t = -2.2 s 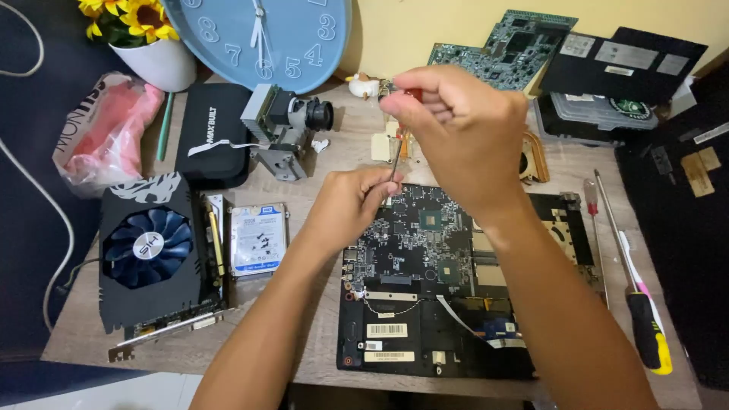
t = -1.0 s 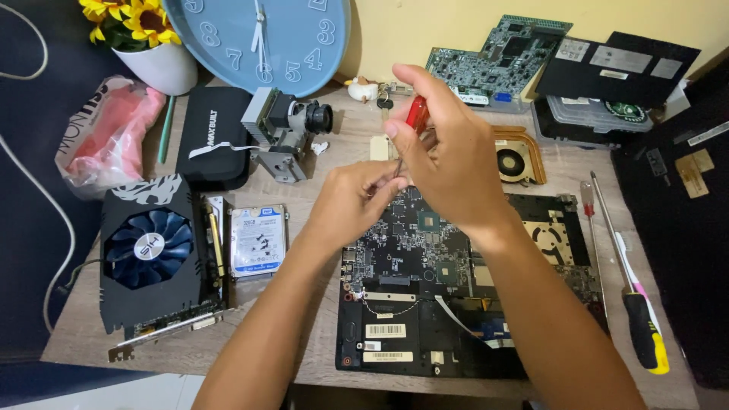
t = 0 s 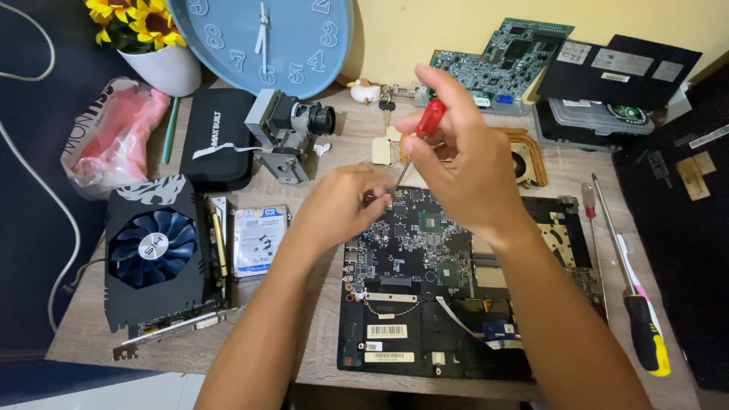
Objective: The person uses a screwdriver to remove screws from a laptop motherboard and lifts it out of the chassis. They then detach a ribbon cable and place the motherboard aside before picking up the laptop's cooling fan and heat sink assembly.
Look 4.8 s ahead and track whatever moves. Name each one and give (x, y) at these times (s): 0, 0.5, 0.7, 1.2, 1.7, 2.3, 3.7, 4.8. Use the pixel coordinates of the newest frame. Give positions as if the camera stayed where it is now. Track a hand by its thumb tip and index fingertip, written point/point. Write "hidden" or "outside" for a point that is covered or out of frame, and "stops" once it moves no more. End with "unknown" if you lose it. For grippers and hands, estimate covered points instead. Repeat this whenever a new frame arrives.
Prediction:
long red-handled screwdriver: (418, 139) (425, 149) (433, 140) (624, 153) (628, 198) (619, 193) (627, 190) (650, 187)
small green Wi-Fi card with white label: (386, 201) (386, 201) (386, 201) (386, 201) (386, 201) (386, 201) (397, 194) (411, 145)
left hand: (391, 198)/(397, 182) (377, 210)/(377, 213) (377, 205)/(373, 211) (329, 190)/(328, 191) (222, 233)/(230, 243) (230, 212)/(235, 213) (379, 204)/(380, 209) (369, 159)/(375, 158)
right hand: (410, 137)/(422, 74) (413, 142)/(420, 103) (425, 134)/(435, 97) (627, 142)/(667, 113) (675, 198)/(674, 189) (670, 192)/(670, 183) (655, 173)/(688, 152) (690, 168)/outside

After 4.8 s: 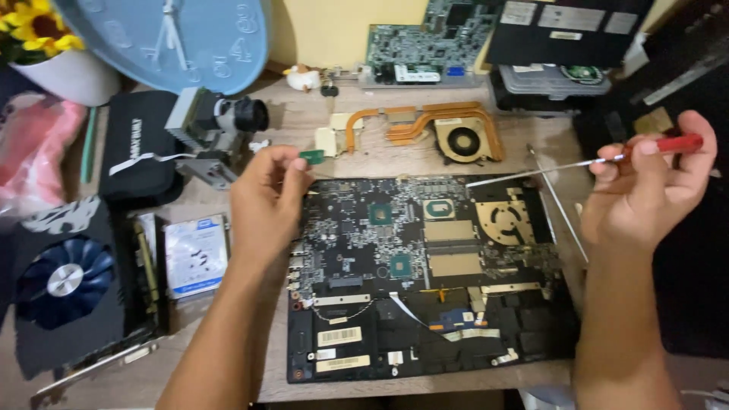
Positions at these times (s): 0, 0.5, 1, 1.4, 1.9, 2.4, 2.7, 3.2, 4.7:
long red-handled screwdriver: (604, 161) (649, 207) (575, 242) (574, 242) (618, 226) (671, 220) (669, 220) (681, 236) (680, 250)
small green Wi-Fi card with white label: (311, 157) (322, 172) (338, 190) (335, 186) stops
left hand: (300, 163)/(307, 161) (310, 181)/(319, 155) (329, 204)/(340, 185) (321, 196)/(335, 186) (317, 189)/(330, 182) (315, 188)/(330, 176) stops
right hand: (641, 137)/(686, 118) (701, 137)/outside (551, 205)/(552, 178) (552, 207)/(556, 176) (606, 183)/(616, 155) (723, 172)/outside (723, 173)/outside (724, 228)/outside outside

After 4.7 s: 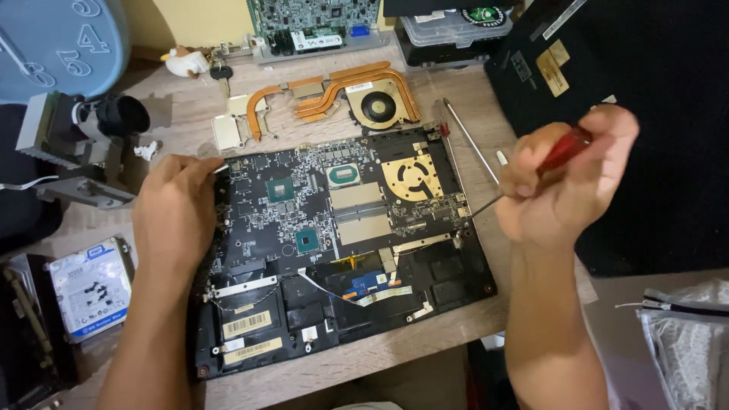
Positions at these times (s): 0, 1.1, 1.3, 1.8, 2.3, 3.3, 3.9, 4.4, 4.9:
long red-handled screwdriver: (533, 173) (530, 173) (534, 168) (541, 171) (541, 162) (542, 167) (551, 162) (528, 158) (520, 156)
small green Wi-Fi card with white label: (221, 167) (222, 168) (223, 168) (221, 168) (222, 168) (219, 165) (203, 157) stops
left hand: (200, 176)/(216, 159) (203, 176)/(215, 160) (200, 176)/(218, 159) (200, 176)/(216, 160) (198, 176)/(216, 160) (200, 172)/(217, 158) (353, 206)/(370, 184) (451, 227)/(453, 220) (457, 227)/(454, 217)
right hand: (604, 150)/(587, 125) (583, 157)/(564, 128) (600, 134)/(547, 123) (620, 145)/(556, 112) (611, 148)/(541, 112) (587, 158)/(571, 117) (584, 150)/(565, 118) (555, 152)/(562, 120) (568, 138)/(553, 106)

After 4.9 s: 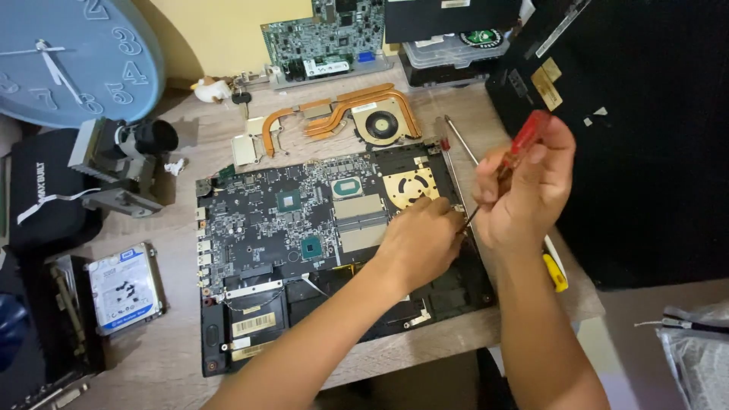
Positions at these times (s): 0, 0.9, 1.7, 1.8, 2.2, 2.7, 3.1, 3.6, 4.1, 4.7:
long red-handled screwdriver: (507, 167) (545, 184) (558, 180) (559, 179) (567, 170) (581, 161) (552, 175) (544, 185) stops
left hand: (456, 238)/(454, 228) (449, 226)/(454, 236) (457, 226)/(455, 234) (453, 227)/(455, 234) (451, 231)/(461, 236) (465, 236)/(463, 241) (450, 236)/(459, 245) (456, 235)/(458, 246) (454, 239)/(461, 243) (459, 228)/(461, 234)
right hand: (549, 150)/(536, 121) (597, 148)/(572, 153) (615, 148)/(597, 151) (620, 152)/(601, 148) (631, 154)/(628, 122) (634, 159)/(631, 124) (597, 148)/(579, 145) (589, 152)/(585, 167) (588, 150)/(581, 155) (583, 151)/(581, 169)

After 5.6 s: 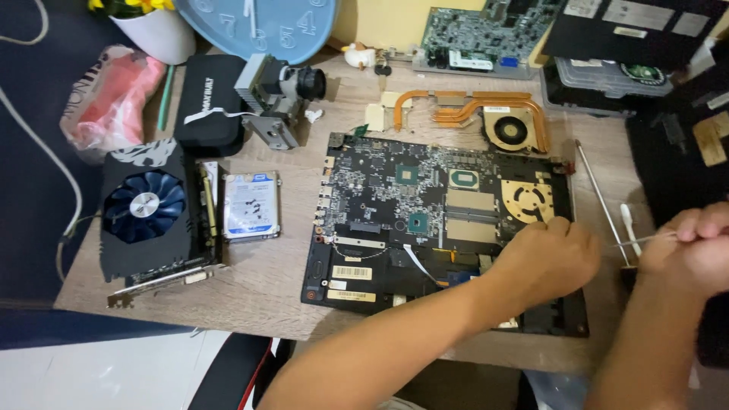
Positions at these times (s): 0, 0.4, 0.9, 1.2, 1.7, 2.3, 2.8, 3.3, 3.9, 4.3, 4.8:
long red-handled screwdriver: (672, 233) hidden hidden hidden (379, 165) (357, 164) (386, 161) (391, 161) (392, 161) (390, 163) (378, 173)
left hand: (573, 246)/(570, 261) (279, 178)/(299, 188) (215, 214)/(229, 220) (241, 166)/(253, 160) (353, 139)/(359, 142) (322, 161)/(334, 154) (328, 177)/(322, 178) (327, 175)/(327, 158) (330, 160)/(331, 157) (333, 159)/(331, 158) (333, 163)/(323, 176)

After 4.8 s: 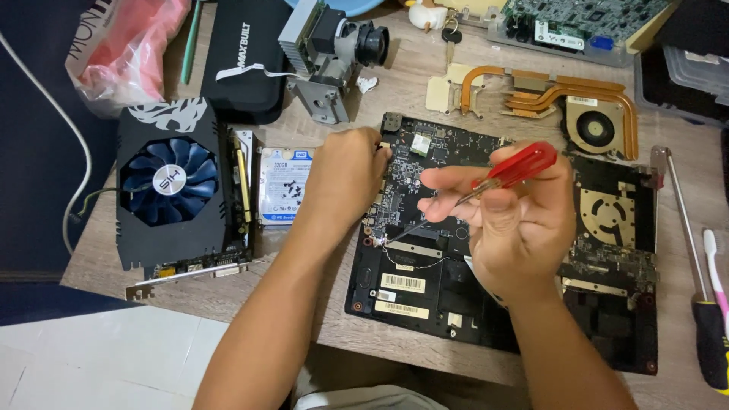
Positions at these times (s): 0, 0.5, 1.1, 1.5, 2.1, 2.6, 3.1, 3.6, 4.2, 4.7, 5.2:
long red-handled screwdriver: (475, 191) (432, 215) (547, 181) outside (634, 202) (632, 203) (632, 203) (675, 192) (412, 177) (412, 176) (422, 172)
left hand: (383, 151)/(369, 166) (383, 151)/(370, 161) (377, 146)/(371, 154) (375, 149)/(376, 170) (395, 159)/(388, 138) (389, 154)/(391, 135) (391, 155)/(390, 134) (392, 161)/(386, 137) (375, 169)/(381, 159) stops
right hand: (496, 195)/(498, 165) (453, 209)/(426, 188) (591, 183)/(583, 140) (717, 179)/(693, 182) (612, 221)/(636, 188) (612, 220)/(630, 192) (613, 219)/(630, 193) (666, 200)/(684, 167) (410, 179)/(417, 147) (409, 181)/(419, 144) (423, 181)/(428, 144)

